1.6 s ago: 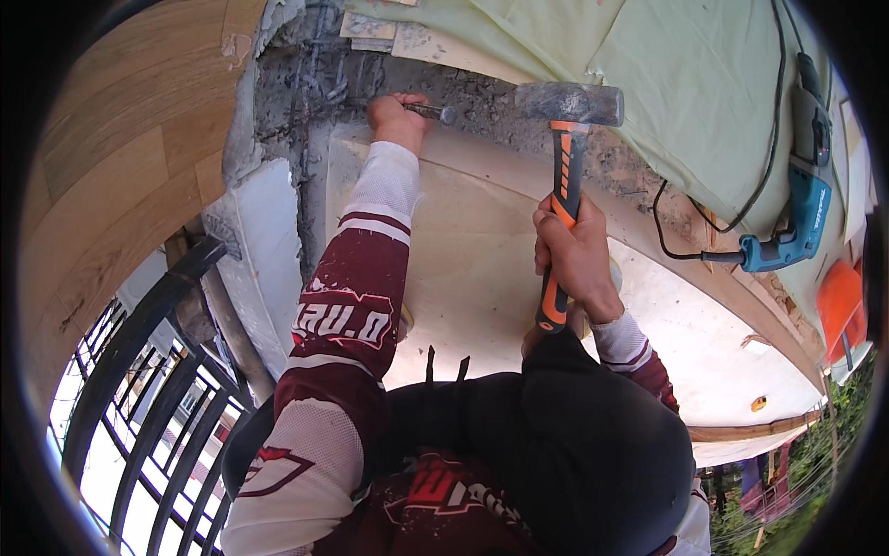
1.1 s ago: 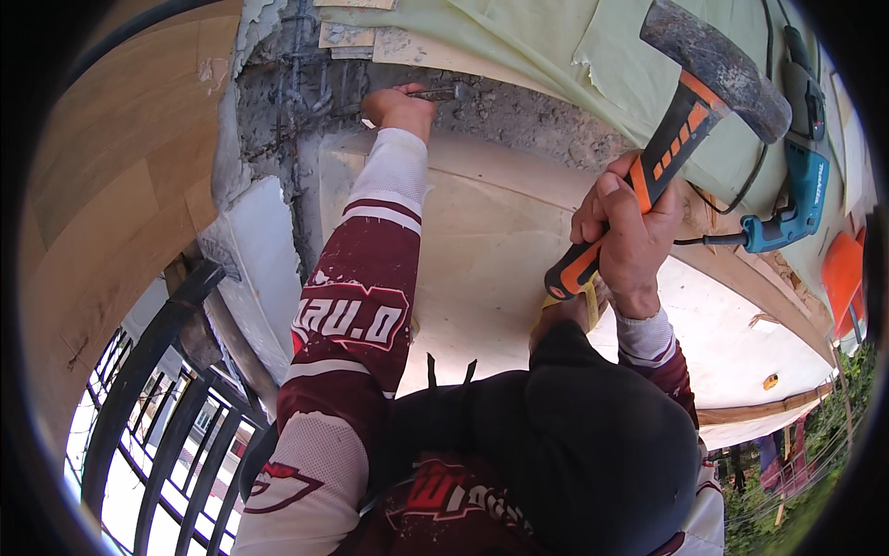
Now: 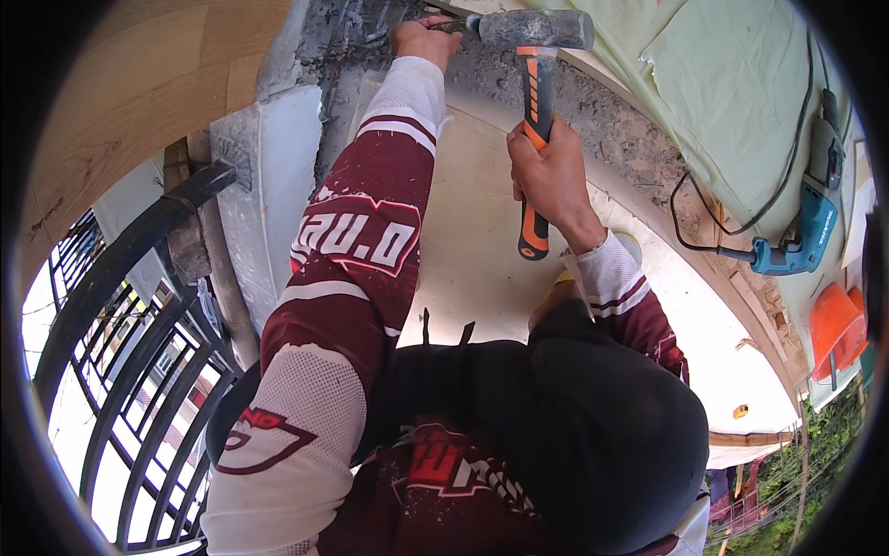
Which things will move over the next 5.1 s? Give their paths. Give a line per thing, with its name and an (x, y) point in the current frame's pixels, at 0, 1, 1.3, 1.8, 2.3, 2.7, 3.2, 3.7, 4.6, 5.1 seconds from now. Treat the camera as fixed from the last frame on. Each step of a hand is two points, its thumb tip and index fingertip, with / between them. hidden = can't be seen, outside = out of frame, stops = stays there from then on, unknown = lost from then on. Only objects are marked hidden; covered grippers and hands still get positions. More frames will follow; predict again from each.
small sledgehammer with orange and black handle: (536, 111) hidden (556, 120) (594, 111) hidden (758, 157) (574, 133) (519, 111) (827, 242) (654, 129)

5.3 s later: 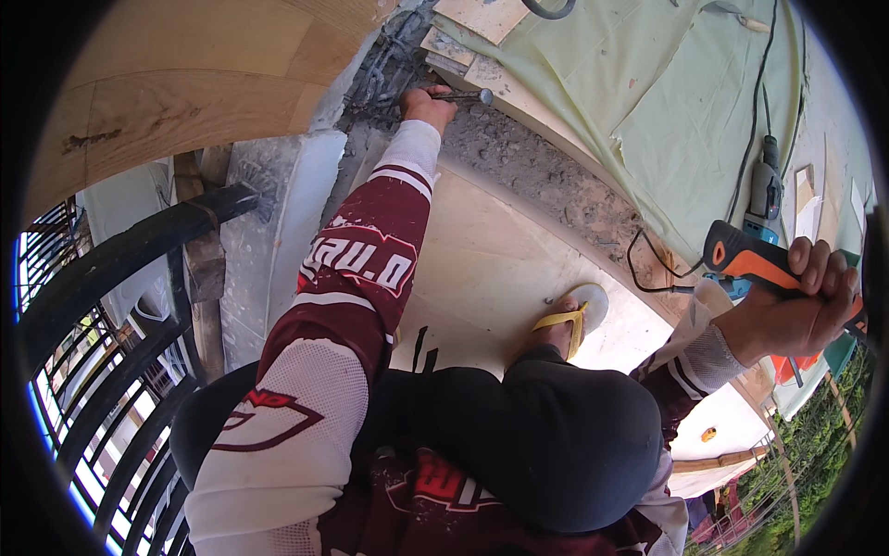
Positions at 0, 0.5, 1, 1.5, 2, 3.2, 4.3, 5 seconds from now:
small sledgehammer with orange and black handle: (820, 285) (759, 252) (631, 196) (547, 174) (578, 163) (840, 270) (824, 282) (643, 237)
steel chisel: (443, 96) (436, 97) (439, 96) (443, 96) (443, 93) (446, 90) (443, 94) (411, 119)
left hand: (423, 93)/(431, 89) (420, 95)/(425, 88) (419, 95)/(421, 88) (422, 93)/(424, 89) (424, 92)/(423, 87) (424, 90)/(426, 84) (427, 88)/(429, 87) (405, 108)/(400, 104)
right hand: (858, 269)/(834, 291) (715, 240)/(717, 241) (593, 230)/(597, 231) (532, 192)/(534, 202) (640, 168)/(635, 183) (840, 214)/(825, 234) (824, 239)/(805, 259) (618, 241)/(620, 244)

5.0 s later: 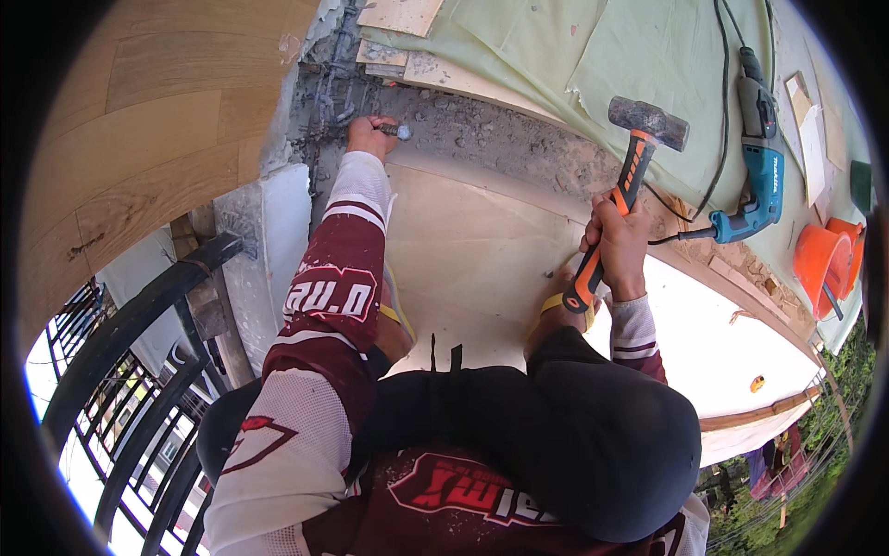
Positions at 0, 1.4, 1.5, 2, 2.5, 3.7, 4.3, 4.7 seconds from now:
small sledgehammer with orange and black handle: (626, 188) (654, 149) (653, 151) (657, 148) (659, 147) (541, 170) (544, 169) (553, 182)
steel chisel: (381, 128) (434, 172) (448, 165) (419, 152) (424, 144) (406, 142) (426, 140) (405, 142)
left hand: (372, 119)/(366, 117) (428, 143)/(434, 144) (434, 139)/(442, 139) (406, 144)/(404, 141) (410, 139)/(409, 131) (394, 138)/(390, 135) (412, 135)/(409, 133) (392, 138)/(389, 133)
right hand: (600, 198)/(604, 201) (632, 161)/(633, 161) (632, 160)/(634, 160) (633, 158)/(636, 161) (638, 164)/(637, 162) (501, 197)/(506, 194) (522, 195)/(529, 193) (532, 210)/(536, 206)

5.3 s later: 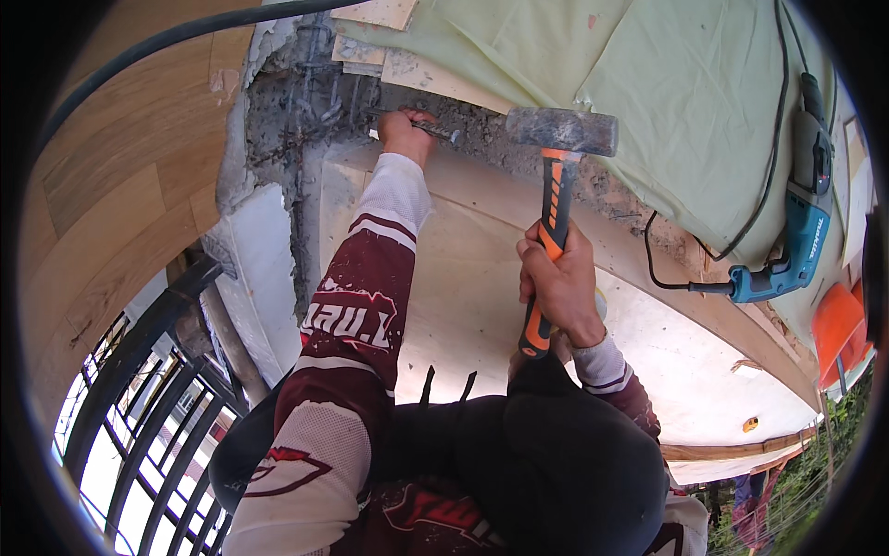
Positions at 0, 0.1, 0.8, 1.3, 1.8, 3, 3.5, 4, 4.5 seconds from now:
small sledgehammer with orange and black handle: (554, 211) (555, 211) (518, 198) (512, 203) (478, 200) (521, 205) (634, 254) (642, 242) (646, 240)
steel chisel: (420, 124) (413, 127) (397, 105) (399, 103) (397, 102) (411, 132) (409, 127) (423, 126) (427, 126)
left hand: (400, 113)/(398, 109) (396, 114)/(393, 109) (382, 99)/(381, 94) (386, 96)/(378, 96) (386, 98)/(380, 96) (400, 113)/(399, 111) (397, 114)/(397, 112) (405, 112)/(403, 109) (409, 113)/(412, 110)
right hand: (524, 243)/(531, 237) (523, 242)/(530, 238) (491, 235)/(495, 229) (484, 242)/(491, 237) (461, 233)/(469, 229) (497, 237)/(505, 238) (604, 273)/(607, 273) (614, 262)/(617, 262) (618, 260)/(621, 260)

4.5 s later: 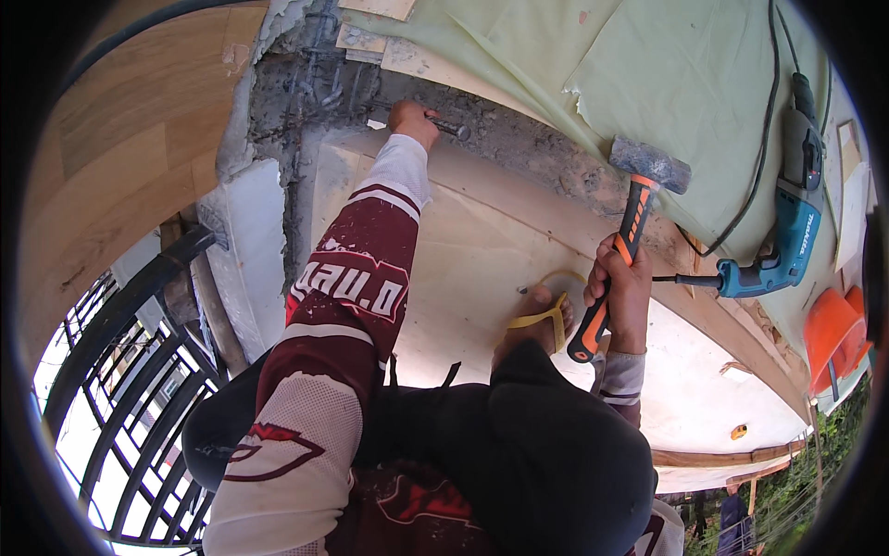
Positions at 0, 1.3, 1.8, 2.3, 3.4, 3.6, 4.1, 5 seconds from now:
small sledgehammer with orange and black handle: (632, 229) (633, 229) (632, 229) (632, 230) (635, 226) (638, 226) (617, 215) (428, 194)
steel chisel: (424, 118) (440, 122) (400, 125) (424, 116) (415, 120) (426, 121) (407, 112) (395, 106)
left hand: (407, 105)/(410, 102) (426, 104)/(435, 105) (392, 103)/(401, 106) (398, 88)/(407, 87) (404, 103)/(405, 99) (409, 104)/(410, 101) (399, 100)/(394, 99) (392, 95)/(385, 95)
right hand: (604, 248)/(607, 249) (608, 246)/(610, 244) (606, 246)/(609, 243) (605, 246)/(607, 244) (608, 247)/(610, 242) (612, 248)/(613, 243) (576, 239)/(584, 229) (419, 224)/(430, 211)

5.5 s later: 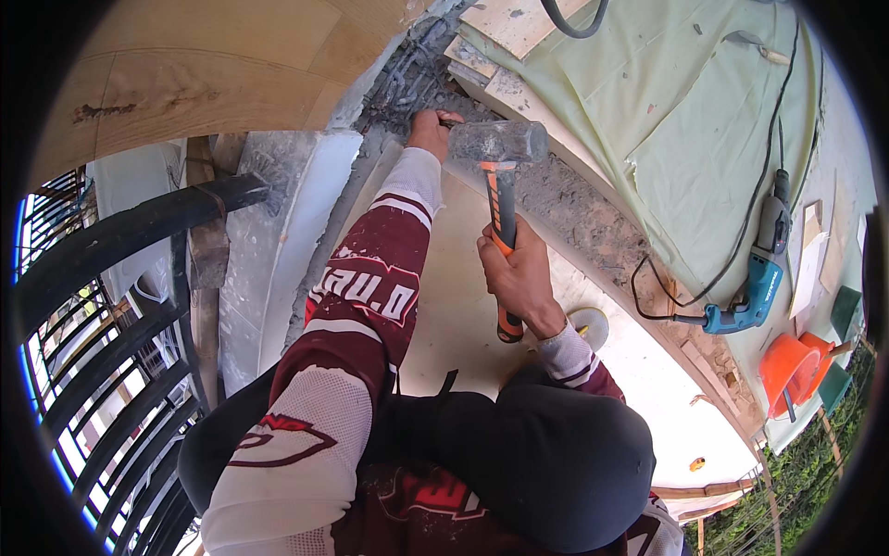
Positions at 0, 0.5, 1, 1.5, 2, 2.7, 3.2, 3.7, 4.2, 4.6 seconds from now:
small sledgehammer with orange and black handle: (501, 211) (495, 210) (508, 202) (513, 190) (535, 208) (606, 237) (616, 242) (540, 256) (511, 193) (508, 202)
steel chisel: (439, 122) (433, 131) (439, 122) (442, 122) (434, 135) (483, 151) (448, 140) (429, 139) (424, 139) (419, 138)
left hand: (441, 114)/(436, 110) (431, 119)/(428, 117) (435, 117)/(432, 114) (438, 115)/(434, 112) (431, 122)/(427, 122) (478, 138)/(481, 135) (444, 125)/(442, 122) (432, 122)/(432, 120) (427, 123)/(429, 123) (425, 125)/(429, 123)
right hand: (488, 235)/(496, 230) (482, 228)/(489, 227) (491, 218)/(497, 218) (498, 219)/(503, 220) (518, 235)/(523, 236) (583, 260)/(586, 262) (591, 264)/(592, 265) (543, 252)/(545, 229) (526, 220)/(531, 207) (522, 224)/(527, 213)

